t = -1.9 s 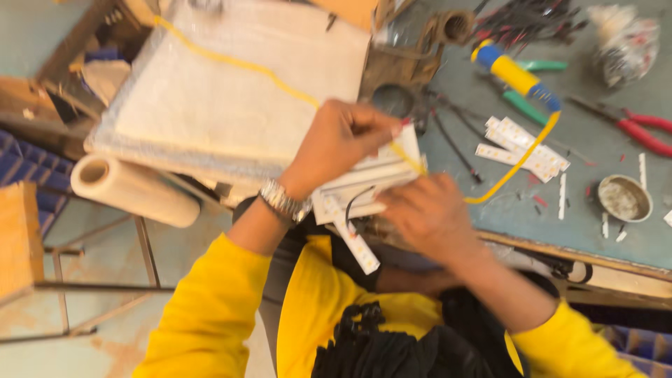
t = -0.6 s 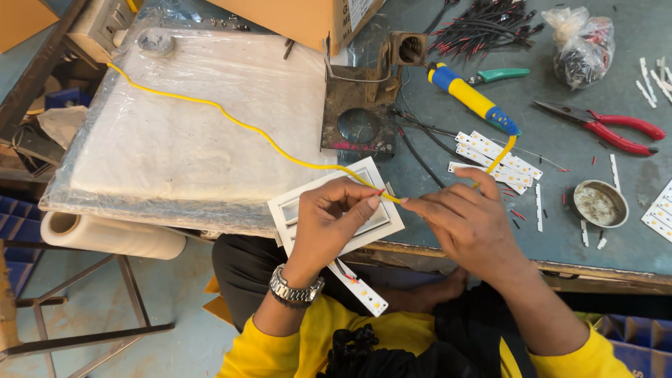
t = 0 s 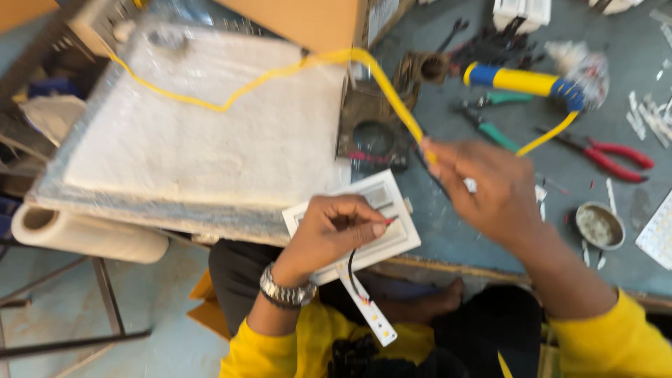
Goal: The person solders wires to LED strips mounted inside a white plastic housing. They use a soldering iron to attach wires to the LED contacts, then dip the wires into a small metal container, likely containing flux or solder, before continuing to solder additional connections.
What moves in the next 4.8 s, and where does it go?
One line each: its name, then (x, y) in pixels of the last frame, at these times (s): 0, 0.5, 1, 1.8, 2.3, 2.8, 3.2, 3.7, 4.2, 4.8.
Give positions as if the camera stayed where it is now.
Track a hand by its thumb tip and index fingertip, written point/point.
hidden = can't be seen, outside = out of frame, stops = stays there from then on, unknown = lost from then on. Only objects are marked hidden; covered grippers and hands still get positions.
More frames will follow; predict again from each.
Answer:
yellow and blue corded soldering iron: (520, 81) (517, 77) (530, 73) (502, 95) stops
white LED strip with wires: (371, 312) (373, 313) (370, 307) (375, 315) (394, 314) (395, 313) (393, 314) (389, 317) (392, 316) (379, 308)
black cable with red and black leads: (388, 220) (392, 221) (391, 220) (403, 223) (416, 226) (419, 232) (418, 235) (418, 234) (415, 222) (402, 200)
left hand: (379, 229)/(382, 225) (381, 231)/(387, 223) (382, 229)/(388, 225) (398, 230)/(398, 225) (405, 234)/(408, 226) (411, 237)/(410, 233) (412, 241)/(410, 235) (412, 240)/(410, 235) (412, 231)/(410, 225) (395, 202)/(388, 205)
right hand: (437, 167)/(427, 144) (502, 70)/(497, 61) (488, 66)/(485, 59) (544, 90)/(550, 73) (434, 241)/(434, 216) (433, 237)/(430, 234) (430, 234)/(422, 236) (431, 231)/(420, 235) (420, 226)/(418, 218) (419, 205)/(431, 199)

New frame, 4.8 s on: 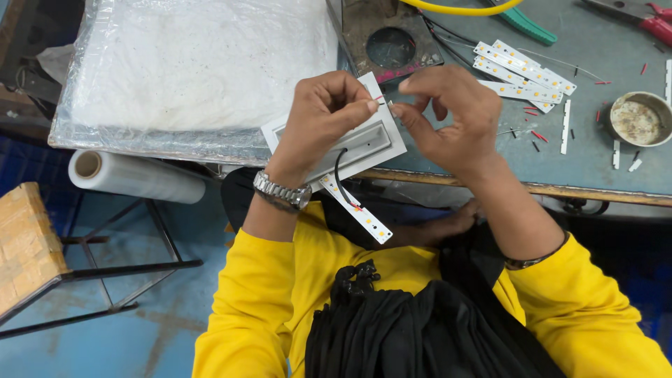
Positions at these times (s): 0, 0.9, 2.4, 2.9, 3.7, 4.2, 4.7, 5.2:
small round metal tin: (640, 119) (640, 119) (640, 119) (640, 119) (640, 119) (640, 119) (620, 122) (437, 124)
white plastic housing: (334, 136) (335, 135) (331, 134) (330, 133) (329, 134) (311, 145) (313, 144) (325, 139)
white LED strip with wires: (360, 213) (363, 209) (358, 213) (359, 214) (357, 216) (334, 220) (326, 201) (360, 226)
black cable with red and black leads: (380, 101) (388, 95) (377, 107) (378, 108) (376, 111) (364, 129) (368, 135) (392, 128)
left hand: (372, 104)/(366, 109) (379, 101)/(375, 107) (372, 109)/(369, 117) (372, 111)/(370, 118) (370, 117)/(367, 120) (354, 137)/(357, 129) (355, 139)/(361, 131) (379, 135)/(377, 137)
right hand: (395, 103)/(408, 93) (393, 96)/(405, 94) (388, 113)/(391, 106) (389, 114)/(394, 109) (391, 117)/(395, 105) (587, 140)/outside (576, 146)/outside (424, 160)/(496, 87)

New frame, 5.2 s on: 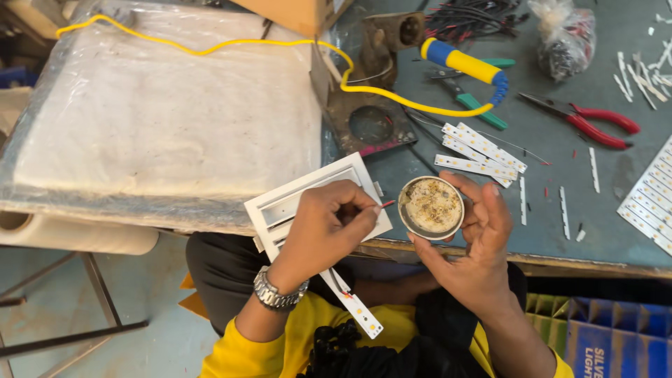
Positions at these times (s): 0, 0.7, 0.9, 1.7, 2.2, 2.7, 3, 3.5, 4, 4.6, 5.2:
small round metal tin: (430, 207) (413, 208) (411, 210) (439, 196) (574, 194) (594, 195) stops
white LED strip: (472, 167) (472, 167) (472, 167) (472, 167) (472, 167) (472, 167) (450, 165) (487, 151) (384, 205) (397, 205) (391, 212)
black cable with red and black leads: (385, 205) (382, 203) (382, 203) (387, 202) (376, 218) (347, 228) (332, 219) (342, 218) (339, 224) (367, 225) (331, 190)
left hand: (373, 211)/(370, 213) (372, 211)/(369, 212) (371, 211)/(368, 211) (379, 210)/(371, 209) (365, 225)/(364, 217) (337, 233)/(339, 223) (329, 227)/(331, 218) (337, 226)/(340, 218) (331, 234)/(334, 224) (361, 235)/(361, 223) (347, 244)/(356, 230)
right hand: (415, 236)/(488, 184) (405, 233)/(468, 196) (404, 232)/(460, 199) (422, 220)/(507, 181) (540, 209)/(659, 185) (524, 192)/(542, 175) (469, 183)/(454, 164) (489, 163)/(487, 137) (409, 198)/(410, 181) (413, 207)/(408, 189) (395, 216)/(386, 199)

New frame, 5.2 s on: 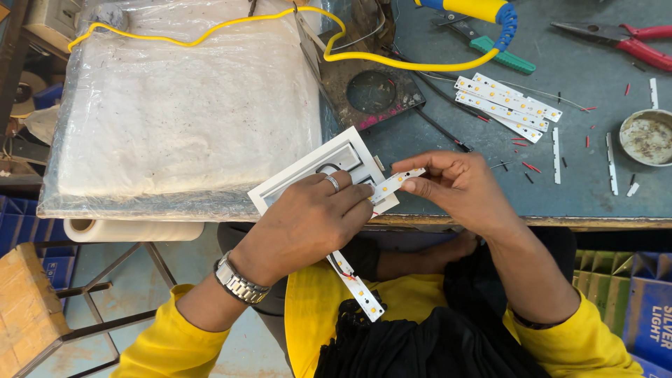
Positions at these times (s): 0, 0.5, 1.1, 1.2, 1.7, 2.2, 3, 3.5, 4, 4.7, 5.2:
yellow and blue corded soldering iron: (468, 6) (468, 6) (468, 6) (468, 6) (468, 6) (468, 6) (464, 4) (528, 55) (591, 104) (594, 168) (622, 144)
white LED strip: (397, 184) (392, 178) (392, 182) (393, 182) (386, 186) (385, 185) (381, 187) (381, 185) (381, 184) stops
left hand: (351, 221)/(359, 207) (354, 218)/(358, 207) (354, 222)/(360, 210) (354, 223)/(362, 210) (349, 226)/(353, 214) stops
right hand: (406, 186)/(396, 169) (406, 176)/(396, 150) (397, 189)/(394, 153) (396, 190)/(392, 154) (388, 193)/(384, 157) (401, 192)/(401, 156) (432, 31)/outside unknown

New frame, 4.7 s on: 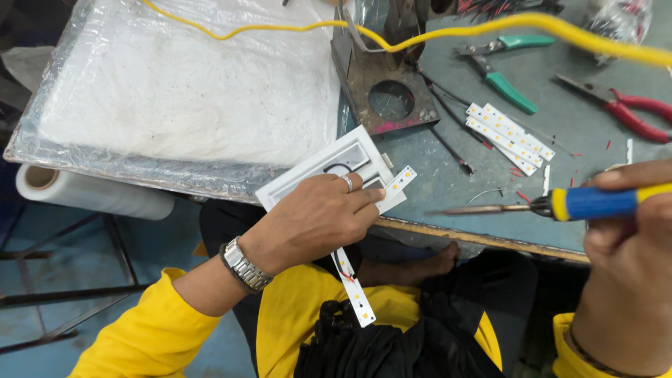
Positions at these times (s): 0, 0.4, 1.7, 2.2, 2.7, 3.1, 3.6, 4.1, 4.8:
yellow and blue corded soldering iron: (593, 203) (618, 185) (588, 208) (548, 212) (592, 178) (667, 69) hidden hidden outside
white plastic housing: (331, 193) (330, 198) (332, 197) (332, 196) (331, 198) (330, 199) (330, 202) (321, 202) (318, 206)
white LED strip with wires: (354, 291) (356, 290) (374, 292) (374, 291) (376, 290) (377, 292) (383, 291) (375, 290) (375, 294)
white LED strip: (397, 185) (396, 182) (395, 175) (395, 176) (393, 177) (394, 177) (393, 176) (383, 174) (386, 179)
black cable with red and black leads: (338, 166) (334, 168) (332, 170) (332, 169) (332, 169) (333, 170) (332, 171) stops
right hand: (657, 195)/(600, 201) (669, 159)/(641, 189) (646, 197)/(603, 212) (594, 206)/(565, 209) (639, 172)/(613, 169) (612, 120)/(623, 97) (608, 111)/(625, 89) (567, 121)/(587, 102) (669, 161)/outside

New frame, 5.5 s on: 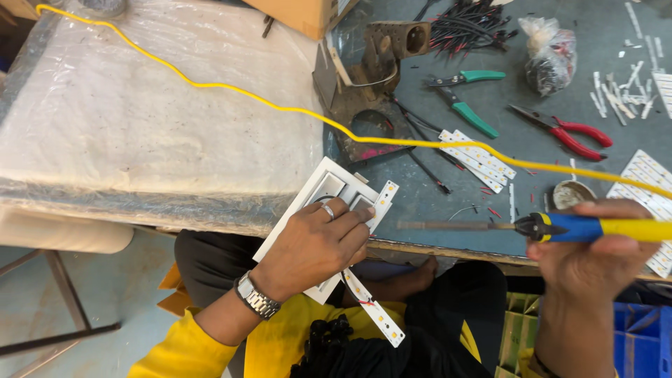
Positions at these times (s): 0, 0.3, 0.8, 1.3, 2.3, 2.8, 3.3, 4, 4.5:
yellow and blue corded soldering iron: (578, 228) (568, 224) (561, 252) (530, 264) (509, 256) (505, 261) (519, 260) (571, 260) (564, 257)
white LED strip with wires: (377, 313) (378, 313) (380, 314) (380, 314) (376, 316) (374, 316) (371, 316) (364, 321) (362, 321)
black cable with red and black leads: (324, 197) (326, 197) (327, 196) (328, 196) (327, 197) (326, 198) (342, 216) (364, 240) (363, 241)
left hand: (362, 244)/(360, 229) (363, 242)/(361, 229) (362, 240)/(359, 229) (364, 240)/(362, 227) (363, 242)/(363, 230) (363, 243)/(363, 231) (359, 244)/(361, 232) (358, 242)/(359, 235) (356, 248)/(355, 242)
right hand: (631, 251)/(586, 226) (599, 242)/(584, 219) (599, 260)/(570, 248) (538, 266)/(544, 246) (503, 263)/(509, 239) (493, 268)/(494, 246) (510, 267)/(513, 245) (547, 249)/(548, 243) (543, 247)/(545, 241)

